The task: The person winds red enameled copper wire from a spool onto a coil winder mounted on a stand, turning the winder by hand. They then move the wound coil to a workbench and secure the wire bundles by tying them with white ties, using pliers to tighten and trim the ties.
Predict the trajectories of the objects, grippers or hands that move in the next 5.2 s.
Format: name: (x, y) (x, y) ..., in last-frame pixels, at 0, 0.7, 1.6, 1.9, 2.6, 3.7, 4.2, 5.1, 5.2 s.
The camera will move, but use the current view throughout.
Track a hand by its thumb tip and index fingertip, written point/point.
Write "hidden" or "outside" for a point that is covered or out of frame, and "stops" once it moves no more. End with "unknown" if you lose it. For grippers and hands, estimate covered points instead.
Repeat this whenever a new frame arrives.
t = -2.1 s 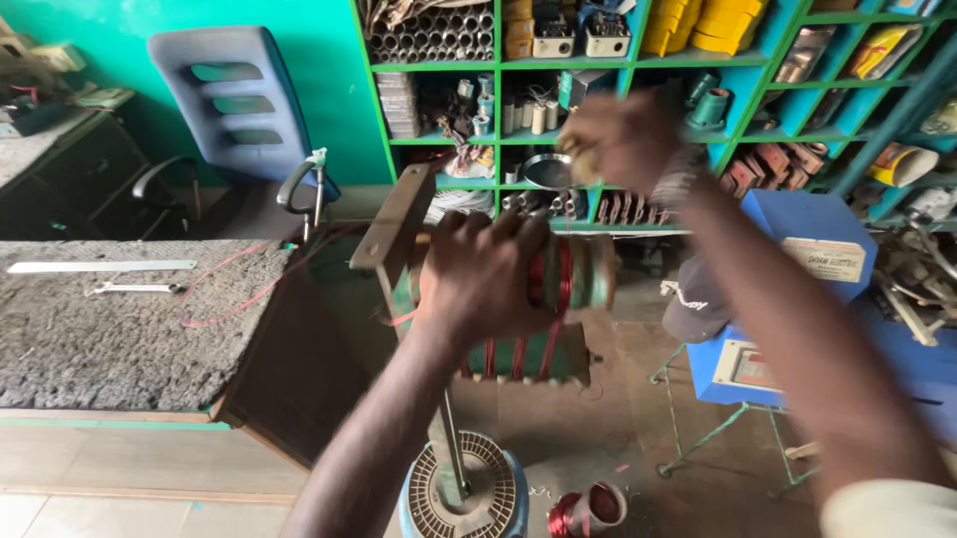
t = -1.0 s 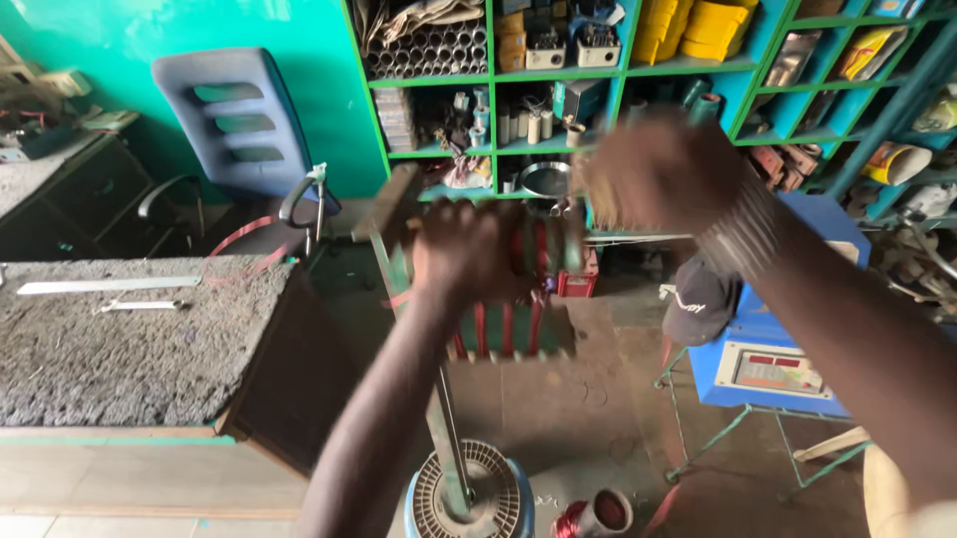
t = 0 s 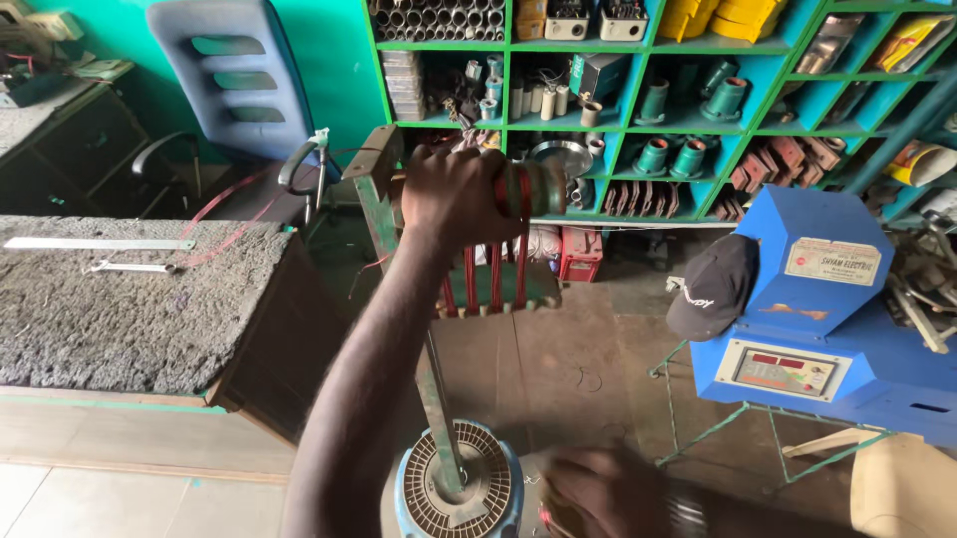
green coil winder with long bar and red coils: (478, 257) (477, 280) (486, 312) (475, 282) (502, 309) (477, 275) (469, 265) (455, 301) (462, 299)
tan wire-guiding cloth: (550, 505) (592, 346) (593, 331) (594, 326) (601, 122) (601, 330) (566, 504) (541, 290) (547, 353)
loose strand of red copper wire: (522, 381) hidden hidden hidden (577, 187) hidden (526, 389) (593, 445) (589, 413)
left hand: (519, 225)/(497, 178) (521, 259)/(499, 189) (526, 295)/(514, 223) (511, 252)/(494, 189) (555, 285)/(542, 213) (520, 244)/(499, 191) (519, 231)/(494, 184) (514, 283)/(496, 183) (528, 267)/(504, 178)
right hand: (567, 500)/(566, 487) (608, 358)/(608, 345) (508, 367)/(511, 358) (622, 319)/(623, 305) (598, 143)/(604, 132) (634, 310)/(630, 297) (585, 506)/(574, 498) (537, 289)/(535, 280) (540, 341)/(539, 327)

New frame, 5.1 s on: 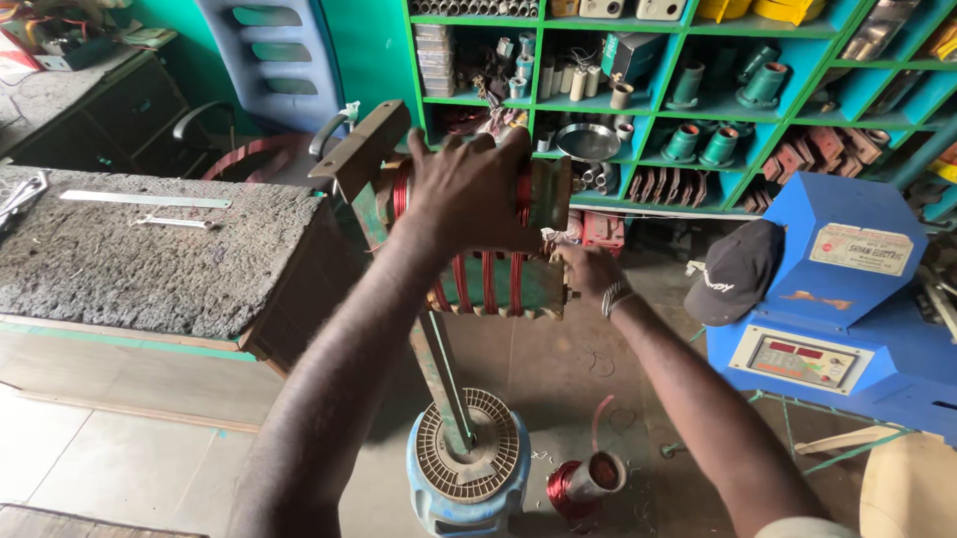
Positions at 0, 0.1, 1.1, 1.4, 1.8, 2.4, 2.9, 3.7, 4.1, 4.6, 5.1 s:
green coil winder with long bar and red coils: (476, 260) (483, 259) (530, 260) (524, 271) (510, 266) (508, 271) (507, 268) (491, 230) (502, 270) (503, 272) (510, 273)
tan wire-guiding cloth: (559, 263) (562, 325) (651, 363) hidden hidden hidden hidden hidden hidden hidden hidden
loose strand of red copper wire: (601, 415) (600, 383) (675, 442) hidden hidden hidden hidden hidden hidden hidden hidden
left hand: (534, 246)/(522, 147) (548, 231)/(530, 142) (610, 229)/(616, 166) (594, 251)/(599, 187) (580, 255)/(587, 166) (588, 237)/(582, 181) (588, 249)/(572, 178) (556, 164)/(531, 152) (573, 241)/(570, 170) (574, 236)/(567, 172) (586, 247)/(579, 195)
right hand: (556, 263)/(554, 254) (555, 312)/(556, 298) (691, 342)/(683, 334) (572, 304)/(570, 296) unknown

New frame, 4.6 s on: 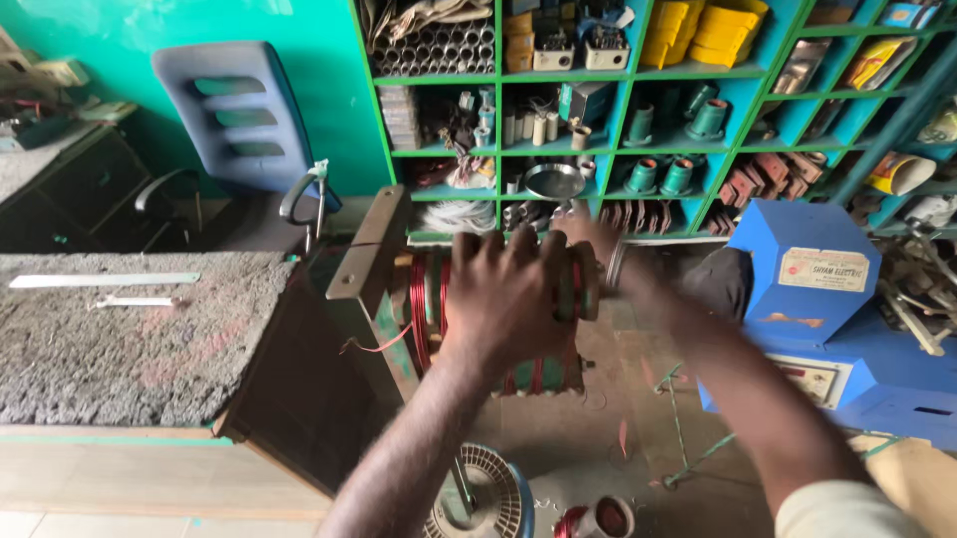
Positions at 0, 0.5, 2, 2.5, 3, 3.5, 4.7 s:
green coil winder with long bar and red coils: (490, 332) (498, 333) (484, 307) (479, 303) (478, 306) (482, 306) (471, 298)
tan wire-guiding cloth: hidden hidden (627, 367) (592, 468) (586, 489) (559, 478) (571, 485)
loose strand of red copper wire: hidden hidden hidden (560, 393) (557, 408) (546, 409) (547, 403)
left hand: (557, 290)/(543, 228) (570, 299)/(557, 249) (556, 257)/(550, 211) (552, 247)/(545, 214) (544, 270)/(550, 213) (549, 260)/(549, 211) (539, 258)/(525, 204)

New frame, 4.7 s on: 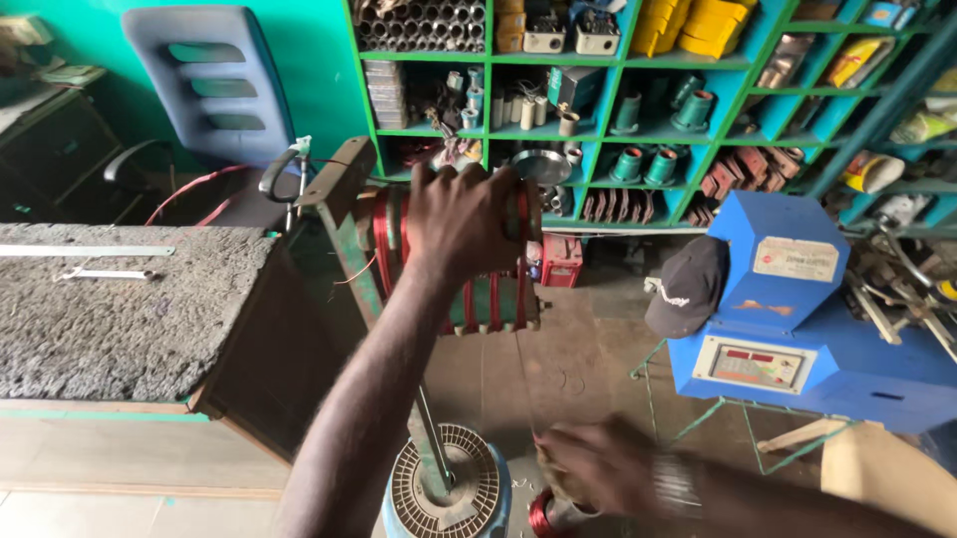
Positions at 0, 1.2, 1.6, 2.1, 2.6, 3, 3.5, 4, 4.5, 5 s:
green coil winder with long bar and red coils: (455, 275) (455, 274) (466, 296) (474, 306) (480, 310) (470, 285) (464, 282) (466, 295) (472, 309) (488, 292)
tan wire-guiding cloth: (547, 460) (573, 457) (530, 392) (549, 289) (573, 162) (590, 406) (562, 501) (520, 423) (562, 377) (645, 284)
loose strand of red copper wire: (526, 381) (535, 381) (590, 413) (658, 453) (642, 452) (555, 366) (539, 403) (633, 488) (653, 433) hidden
left hand: (523, 237)/(511, 182) (521, 222)/(516, 175) (548, 248)/(534, 210) (559, 284)/(551, 225) (559, 285)/(553, 204) (547, 236)/(538, 198) (533, 233)/(532, 188) (539, 253)/(541, 208) (564, 283)/(552, 211) (572, 248)/(560, 198)
right hand: (575, 476)/(567, 461) (621, 452)/(588, 436) (520, 382)/(520, 366) (526, 255)/(531, 258) (564, 161)/(570, 137) (643, 409)/(619, 366) (582, 494)/(570, 466) (516, 412)/(517, 405) (522, 264)/(528, 271) (656, 279)/(656, 269)

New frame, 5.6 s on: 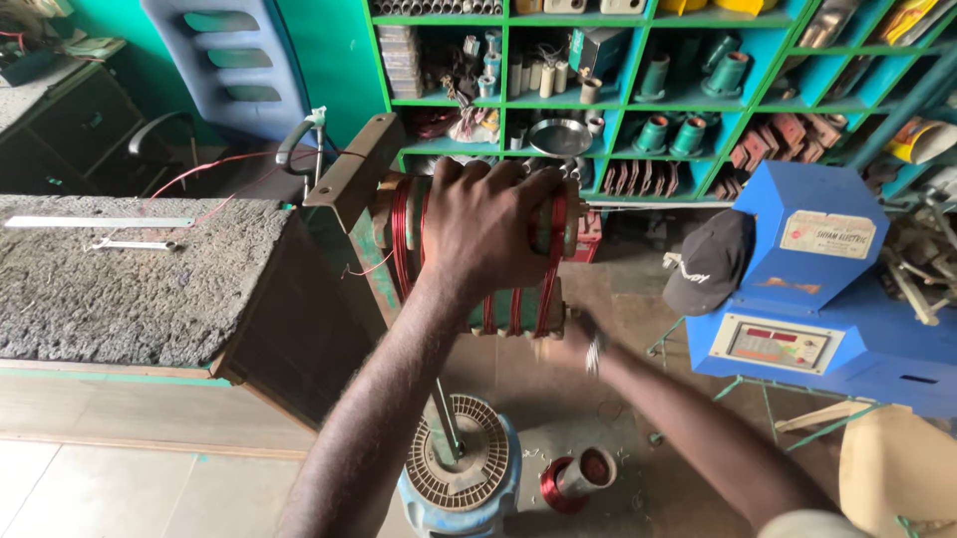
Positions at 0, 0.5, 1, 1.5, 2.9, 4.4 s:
green coil winder with long bar and red coils: (470, 278) (498, 277) (462, 277) (463, 274) (421, 292) (440, 340)
tan wire-guiding cloth: (544, 344) (669, 95) (590, 291) (541, 378) (470, 466) (519, 442)
loose strand of red copper wire: hidden hidden (637, 389) (629, 477) hidden hidden
left hand: (553, 230)/(555, 180) (586, 232)/(573, 159) (546, 223)/(544, 179) (545, 235)/(547, 172) (532, 247)/(509, 164) (409, 341)/(426, 271)
right hand: (520, 318)/(517, 309) (646, 162)/(645, 139) (586, 283)/(575, 272) (559, 368)/(550, 348) (488, 432)/(483, 440) (498, 434)/(507, 432)

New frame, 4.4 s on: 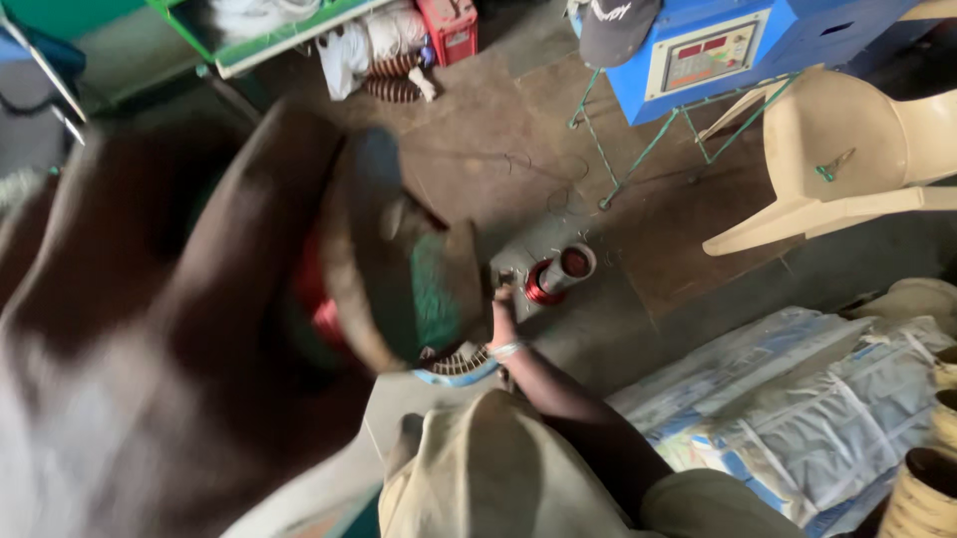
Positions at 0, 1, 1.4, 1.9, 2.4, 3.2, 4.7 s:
green coil winder with long bar and red coils: (396, 276) outside outside outside outside outside outside
tan wire-guiding cloth: (504, 284) (97, 364) (97, 364) (97, 364) (199, 318) hidden hidden
left hand: (355, 298)/(314, 192) outside outside outside outside outside outside
right hand: (479, 285)/(485, 277) (282, 261)/(224, 221) (162, 281)/(83, 265) (208, 304)/(165, 288) (257, 329)/(269, 319) (186, 264)/(176, 223) outside

